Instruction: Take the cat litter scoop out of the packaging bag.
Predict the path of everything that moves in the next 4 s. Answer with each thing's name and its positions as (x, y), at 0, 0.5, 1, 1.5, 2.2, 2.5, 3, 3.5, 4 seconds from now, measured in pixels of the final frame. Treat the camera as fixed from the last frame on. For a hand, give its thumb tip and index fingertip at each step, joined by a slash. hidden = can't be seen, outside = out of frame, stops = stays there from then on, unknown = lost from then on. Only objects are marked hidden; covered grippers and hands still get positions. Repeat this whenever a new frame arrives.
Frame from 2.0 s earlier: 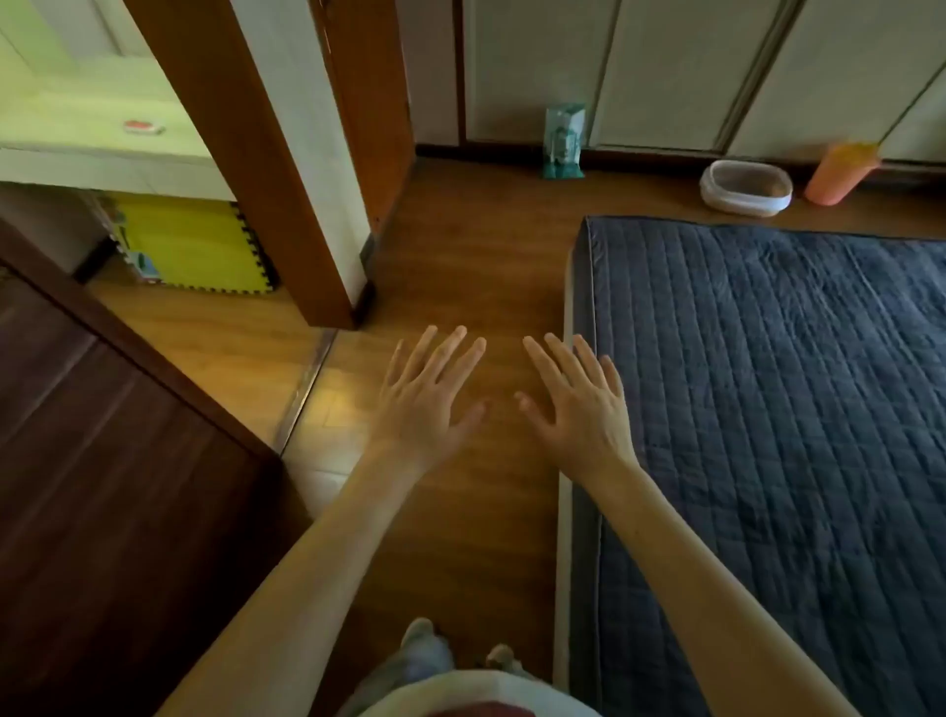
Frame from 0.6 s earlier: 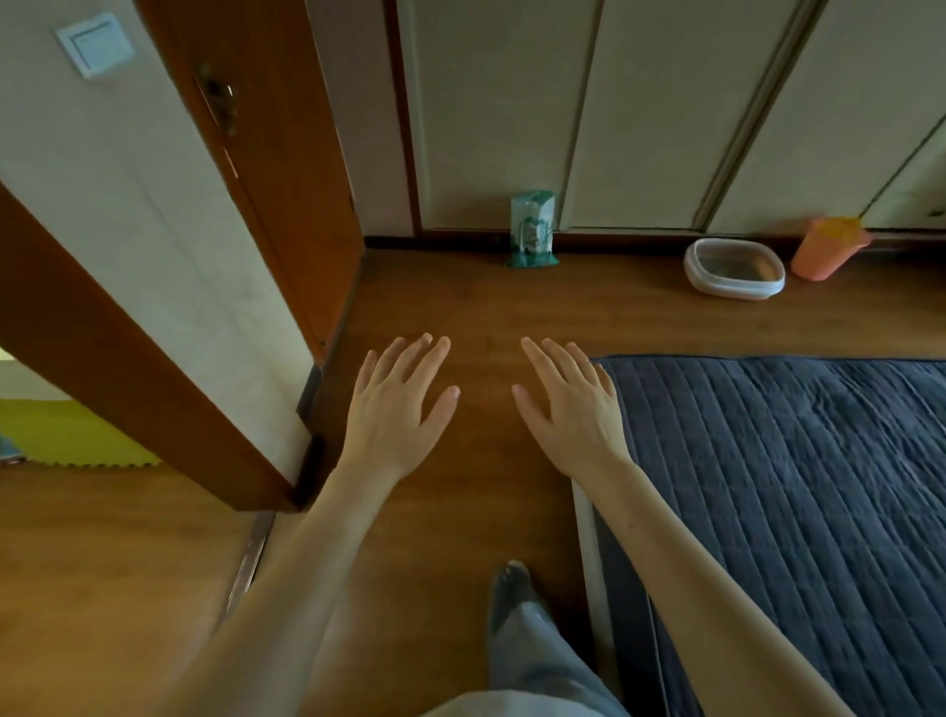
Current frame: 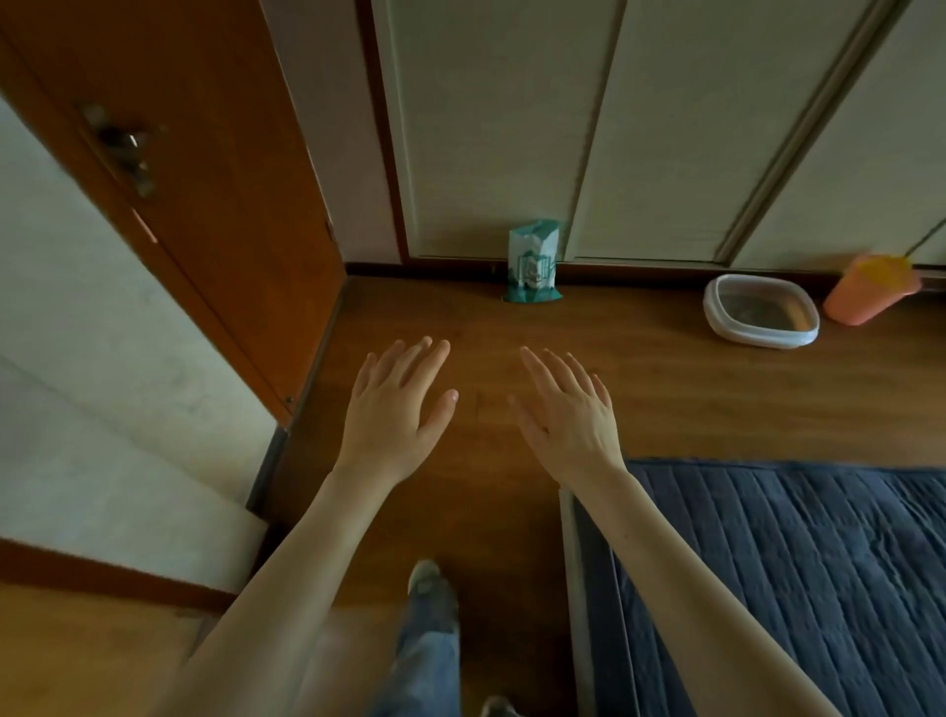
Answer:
left hand: (452, 388)/(443, 342) (438, 184)/(439, 164) (498, 124)/(498, 111) (531, 89)/(528, 82) (536, 88)/(539, 86) (541, 125)/(542, 124) (537, 194)/(535, 191) (537, 216)/(539, 212) (535, 234)/(535, 232)
right hand: (515, 392)/(527, 346) (480, 213)/(500, 186) (531, 136)/(544, 119) (561, 99)/(572, 88) (558, 84)/(570, 82) (561, 122)/(571, 117) (551, 191)/(556, 186) (540, 216)/(541, 205) (534, 234)/(536, 223)

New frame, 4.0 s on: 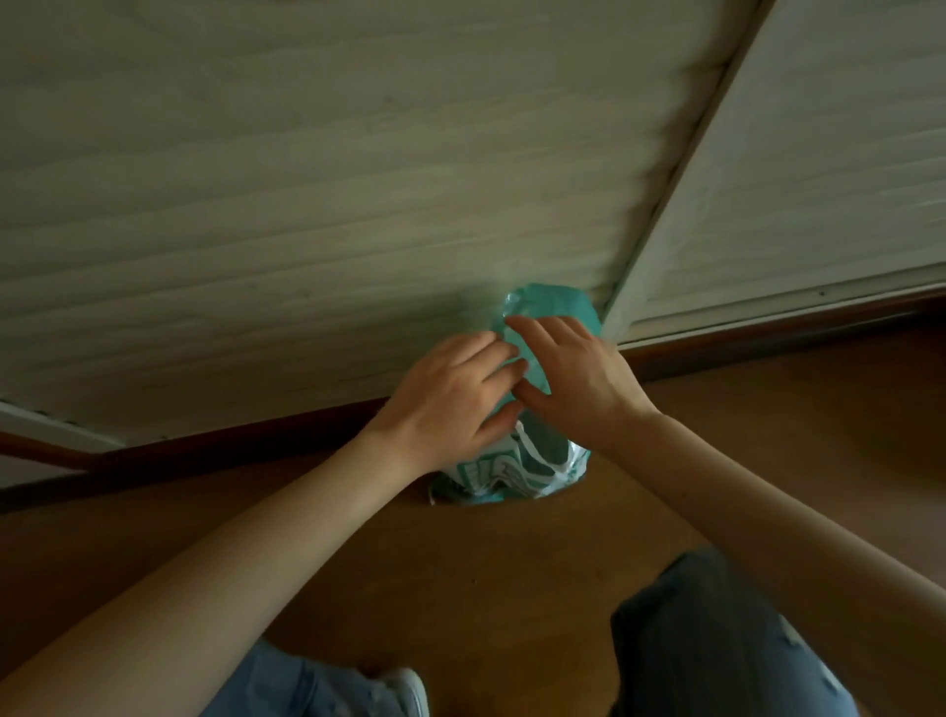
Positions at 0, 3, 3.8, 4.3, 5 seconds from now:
teal and white cat litter bag: (535, 436) (531, 427) (550, 413) stops
gray slotted litter scoop: hidden (531, 462) (529, 449) (495, 395) (692, 58)
left hand: (521, 397)/(517, 365) (488, 480)/(482, 476) (468, 445)/(462, 472) (456, 431)/(468, 456) (711, 166)/(761, 341)
right hand: (515, 379)/(512, 317) (530, 554)/(507, 528) (516, 515)/(513, 497) (521, 385)/(527, 388) (645, 170)/(598, 192)

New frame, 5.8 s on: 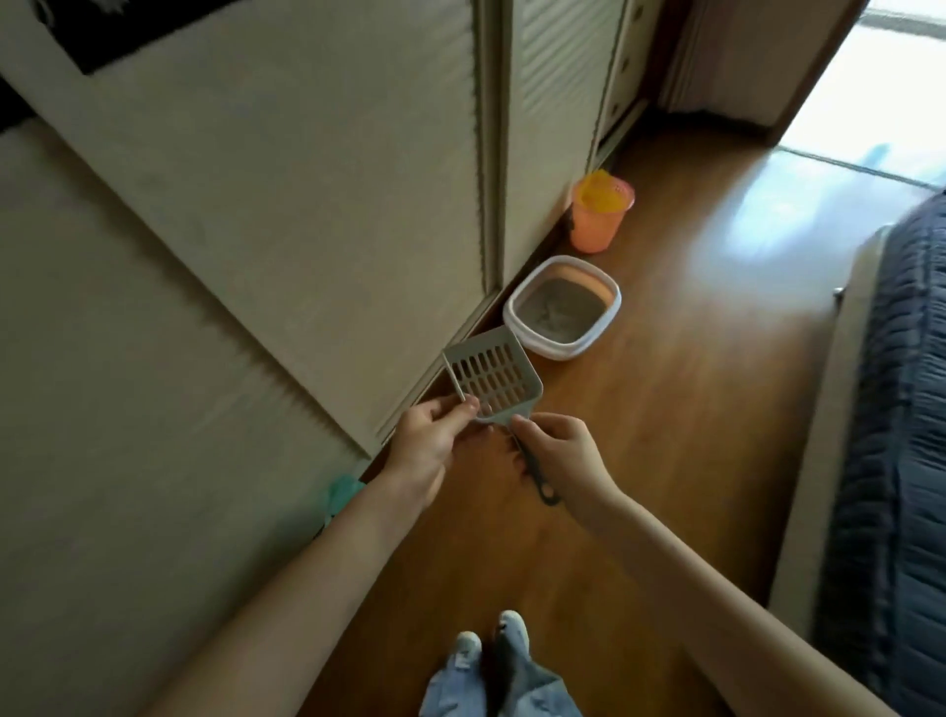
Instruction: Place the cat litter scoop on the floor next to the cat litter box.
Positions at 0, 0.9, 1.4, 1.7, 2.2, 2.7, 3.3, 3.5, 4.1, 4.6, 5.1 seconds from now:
gray slotted litter scoop: (500, 389) (903, 294) (885, 158) (839, 57) outside (759, 56) (618, 267) (597, 313) (566, 365) (562, 367) (590, 345)
left hand: (475, 401)/(481, 402) (761, 330)/(747, 343) (762, 225)/(762, 237) (744, 137)/(744, 154) (729, 91)/(733, 102) (681, 138)/(688, 153) (577, 308)/(581, 314) (561, 346)/(565, 351) (539, 392)/(543, 396) (539, 393)/(541, 395) (554, 366)/(556, 370)
right hand: (513, 417)/(502, 435) (811, 335)/(802, 362) (806, 225)/(801, 245) (783, 133)/(784, 146) (758, 79)/(759, 86) (703, 132)/(709, 146) (598, 298)/(600, 308) (581, 339)/(584, 346) (560, 386)/(561, 389) (557, 388)/(560, 392) (565, 356)/(564, 362)

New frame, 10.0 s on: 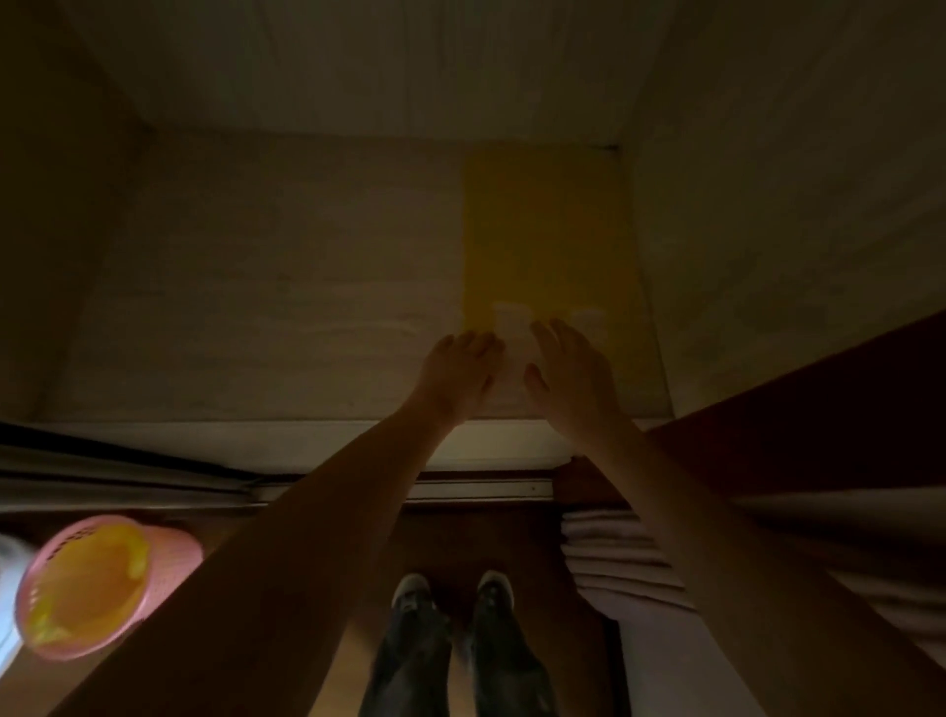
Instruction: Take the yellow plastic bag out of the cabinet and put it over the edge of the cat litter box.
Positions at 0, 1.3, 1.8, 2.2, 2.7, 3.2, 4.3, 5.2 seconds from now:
yellow plastic bag: (550, 237) (499, 336) (493, 370) (478, 361) (381, 341) outside hidden hidden
left hand: (491, 369)/(500, 333) (465, 415)/(469, 372) (457, 377)/(462, 372) (415, 334)/(422, 336) (140, 372)/(173, 372) unknown
right hand: (530, 363)/(538, 321) (518, 395)/(529, 348) (535, 409)/(534, 399) (552, 352)/(554, 366) (412, 348)/(424, 357) outside unknown

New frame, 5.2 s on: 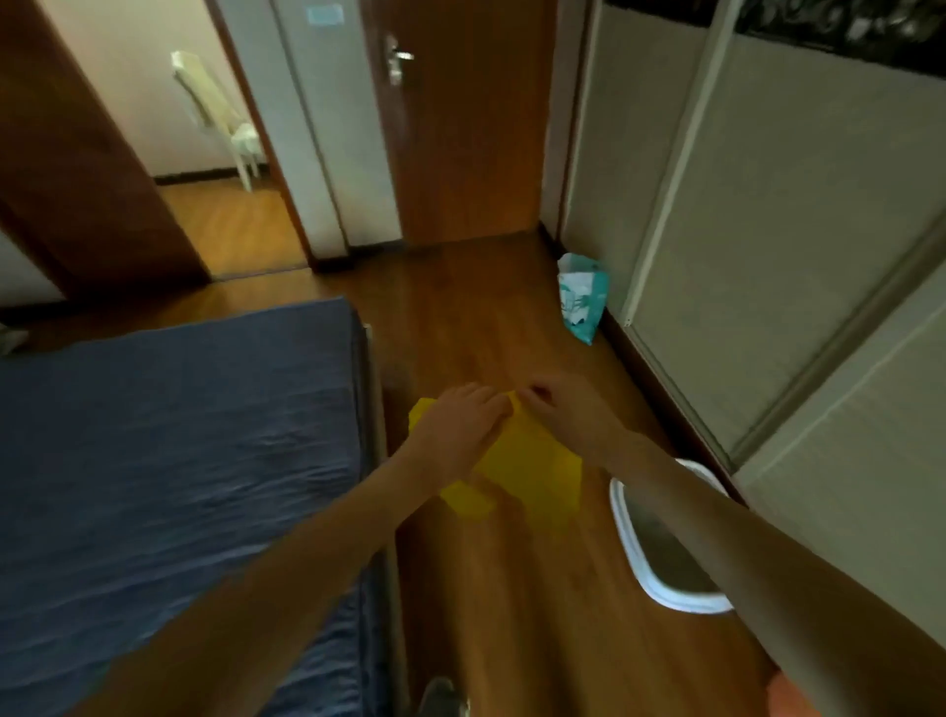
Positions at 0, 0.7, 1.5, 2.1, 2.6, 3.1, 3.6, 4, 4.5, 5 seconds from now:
yellow plastic bag: (520, 461) (571, 383) (705, 316) (704, 349) (675, 441) (701, 475) (706, 470) (702, 472) (678, 476) (681, 473)
left hand: (503, 419)/(502, 416) (612, 349)/(593, 340) (717, 294)/(717, 296) (744, 336)/(739, 337) (718, 441)/(708, 436) (721, 467)/(723, 465) (692, 430)/(699, 430) (698, 466)/(737, 456) (702, 474)/(705, 476) (690, 454)/(695, 453)
right hand: (520, 388)/(530, 409) (618, 317)/(628, 326) (720, 310)/(751, 316) (742, 334)/(741, 341) (712, 440)/(714, 442) (717, 470)/(719, 477) (738, 519)/(731, 525) (732, 480)/(729, 479) (717, 505)/(709, 500) (731, 518)/(733, 521)

